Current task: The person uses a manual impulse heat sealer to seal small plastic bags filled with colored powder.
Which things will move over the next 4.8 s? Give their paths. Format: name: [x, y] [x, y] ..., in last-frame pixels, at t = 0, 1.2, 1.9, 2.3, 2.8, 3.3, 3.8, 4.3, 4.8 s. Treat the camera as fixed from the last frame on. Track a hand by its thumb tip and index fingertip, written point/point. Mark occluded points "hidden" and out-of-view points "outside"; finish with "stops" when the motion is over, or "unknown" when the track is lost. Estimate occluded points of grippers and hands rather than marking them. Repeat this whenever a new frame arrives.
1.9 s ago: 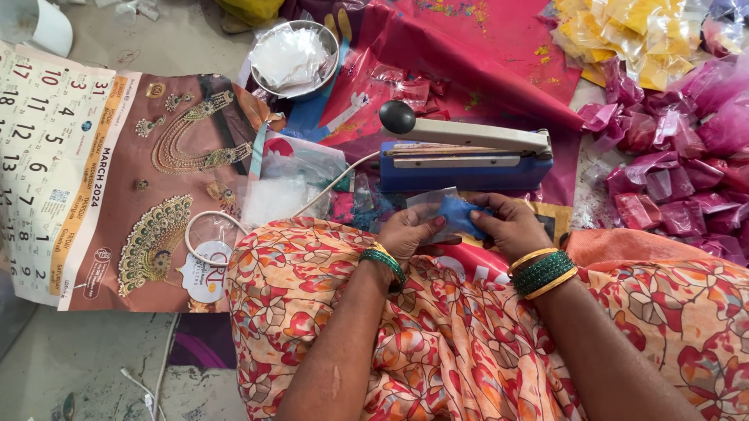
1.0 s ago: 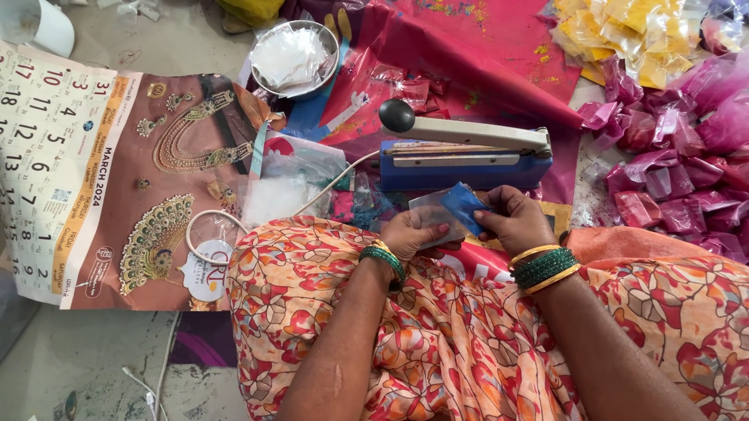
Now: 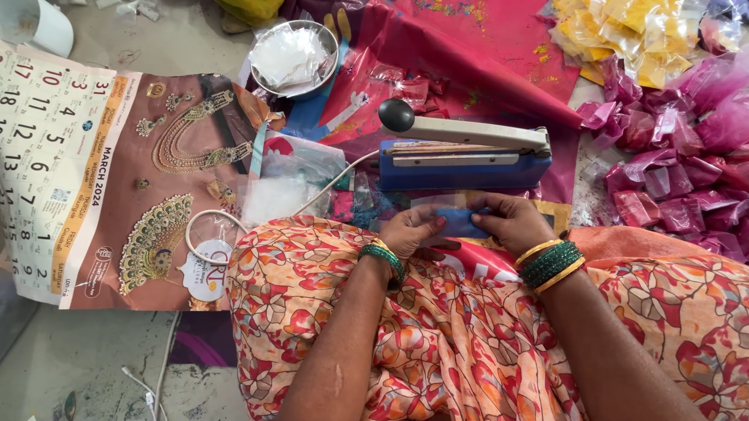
small blue powder packet: [460, 222] [452, 213] [454, 218] [458, 213] [459, 216] hidden hidden hidden [450, 236]
small clear plastic bag: [441, 218] [438, 217] [440, 212] [452, 210] [454, 211] [449, 220] [440, 235] [436, 234] [448, 228]
left hand: [441, 218]/[449, 213] [443, 220]/[455, 213] [449, 232]/[432, 222] [462, 236]/[449, 227] [454, 232]/[447, 229] [438, 232]/[444, 234] [431, 231]/[436, 234] [428, 220]/[431, 224] [441, 213]/[449, 214]
right hand: [473, 217]/[467, 212] [476, 208]/[486, 198] [468, 220]/[466, 219] [468, 219]/[468, 222] [467, 219]/[470, 211] [461, 233]/[450, 223] [450, 238]/[443, 232] [452, 241]/[450, 236] [467, 217]/[460, 217]

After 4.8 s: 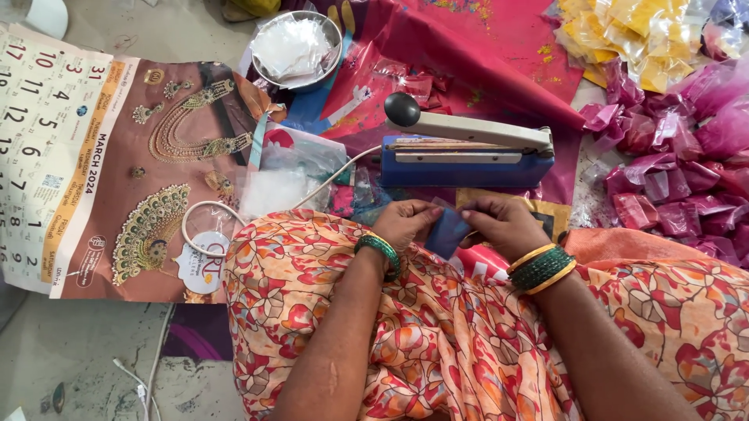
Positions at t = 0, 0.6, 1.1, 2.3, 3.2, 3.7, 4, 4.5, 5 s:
small blue powder packet: [447, 234] [436, 236] [442, 242] [443, 228] [441, 219] [455, 226] [455, 231] [461, 218] [464, 211]
left hand: [439, 211]/[447, 212] [437, 205]/[448, 208] [443, 213]/[450, 214] [420, 197]/[438, 200] [424, 198]/[441, 196] [436, 204]/[454, 200] [443, 211]/[461, 207] [432, 199]/[452, 192] [437, 204]/[442, 184]
right hand: [465, 215]/[458, 215] [468, 226]/[458, 225] [463, 231]/[462, 226] [467, 218]/[465, 211] [465, 217]/[470, 209] [464, 234]/[464, 223] [468, 234]/[468, 223] [461, 226]/[460, 210] [461, 220]/[457, 215]

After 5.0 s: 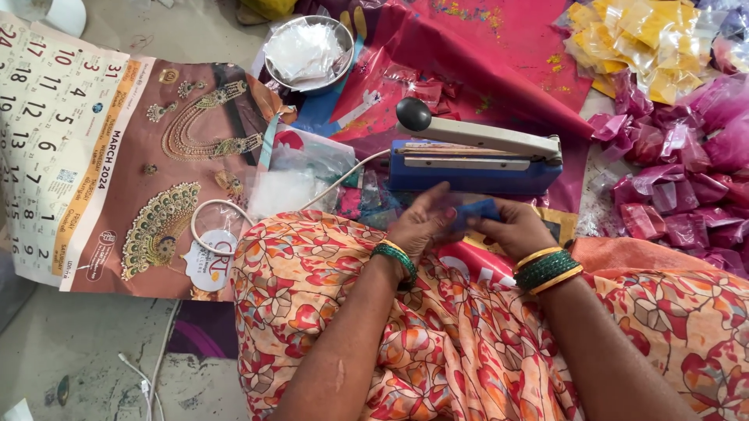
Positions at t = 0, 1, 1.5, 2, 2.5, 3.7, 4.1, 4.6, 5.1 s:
small blue powder packet: [473, 215] [469, 211] [473, 214] [475, 206] [487, 197] hidden [477, 210] [466, 216] [458, 227]
small clear plastic bag: [452, 216] [450, 199] [447, 220] [448, 213] [444, 209] [454, 204] [443, 200] [449, 201] [449, 194]
left hand: [447, 207]/[452, 188] [441, 203]/[447, 201] [445, 207]/[444, 207] [439, 197]/[442, 197] [437, 203]/[437, 180] [449, 212]/[452, 199] [442, 202]/[439, 196] [448, 215]/[450, 208] [440, 211]/[449, 203]
right hand: [470, 224]/[466, 219] [473, 215]/[469, 210] [475, 215]/[473, 205] [479, 204]/[486, 201] [498, 191]/[504, 179] [474, 214]/[473, 207] [488, 219]/[489, 211] [472, 228]/[471, 215] [470, 227]/[461, 215]

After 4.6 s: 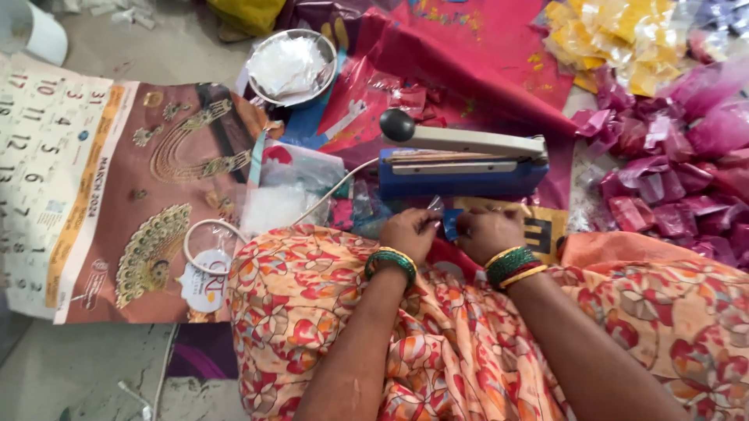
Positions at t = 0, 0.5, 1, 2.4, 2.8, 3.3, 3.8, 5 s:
left hand: [435, 225]/[438, 218] [427, 221]/[435, 213] [440, 225]/[436, 218] [433, 219]/[434, 216] [432, 209]/[428, 210] [436, 208]/[431, 210] [437, 212]/[437, 215] [442, 213]/[437, 217]
right hand: [460, 237]/[458, 223] [458, 236]/[449, 224] [454, 230]/[446, 221] [476, 214]/[471, 208] [493, 237]/[466, 194] [478, 226]/[475, 203] [459, 227]/[463, 205] [464, 225]/[459, 220]

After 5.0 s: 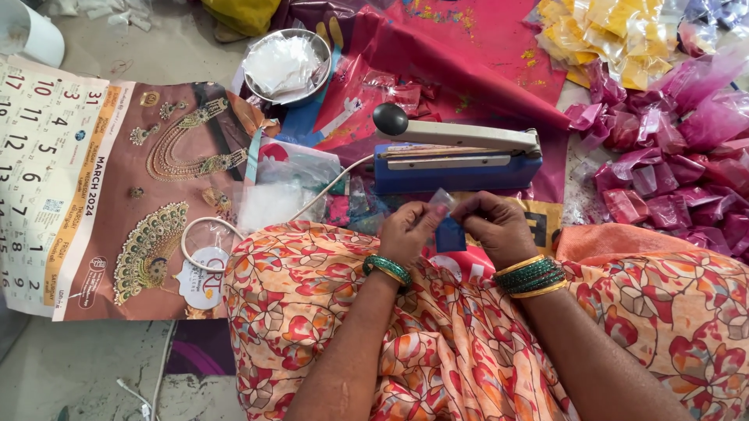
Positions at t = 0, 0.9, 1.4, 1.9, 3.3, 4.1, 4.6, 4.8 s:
small blue powder packet: [449, 235] [466, 214] [475, 222] [472, 224] hidden [445, 238] stops
left hand: [440, 209]/[435, 213] [438, 216]/[437, 214] [420, 211]/[415, 197] [425, 214]/[420, 218] [428, 218]/[428, 227] [427, 222]/[416, 224] [428, 212]/[427, 215] [422, 208]/[423, 214]
right hand: [463, 221]/[457, 215] [469, 209]/[468, 207] [482, 206]/[481, 202] [477, 208]/[477, 204] [442, 247]/[435, 235] [451, 228]/[449, 224] stops

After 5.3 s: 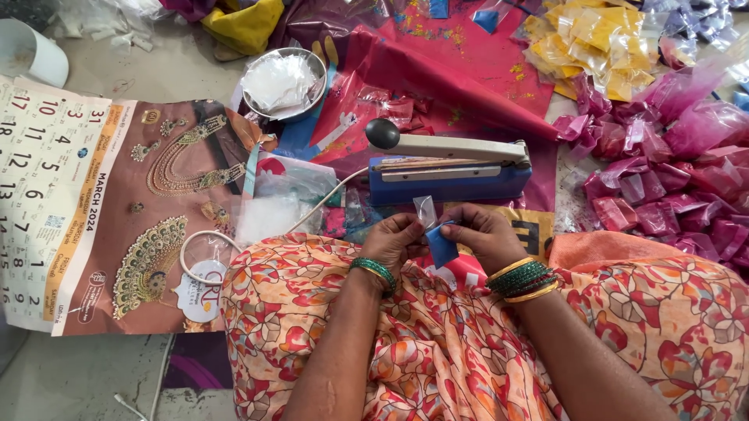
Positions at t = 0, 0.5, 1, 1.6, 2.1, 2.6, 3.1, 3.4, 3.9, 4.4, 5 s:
small blue powder packet: [441, 246] [448, 239] [453, 241] [454, 236] [452, 236] [450, 241] [450, 238] [444, 238] [440, 236] [429, 223] [420, 239]
small clear plastic bag: [425, 213] [426, 224] [432, 225] hidden hidden hidden hidden [404, 229] [417, 222] [425, 219] [419, 224]
left hand: [418, 222]/[422, 221] [425, 226]/[417, 228] [436, 234]/[428, 229] [442, 236]/[437, 228] [440, 244]/[441, 228] [440, 245]/[442, 225] [440, 245]/[440, 220] [436, 239]/[436, 221] [451, 233]/[445, 213] [430, 228]/[428, 213] [415, 218]/[415, 214]
right hand: [446, 229]/[443, 224] [451, 223]/[451, 220] [453, 226]/[460, 222] [461, 217]/[470, 218] [460, 218]/[468, 219] [456, 222]/[463, 226] [455, 216]/[463, 221] [443, 226]/[451, 230] [453, 222]/[454, 217] [447, 213]/[447, 212] [434, 229]/[428, 221]

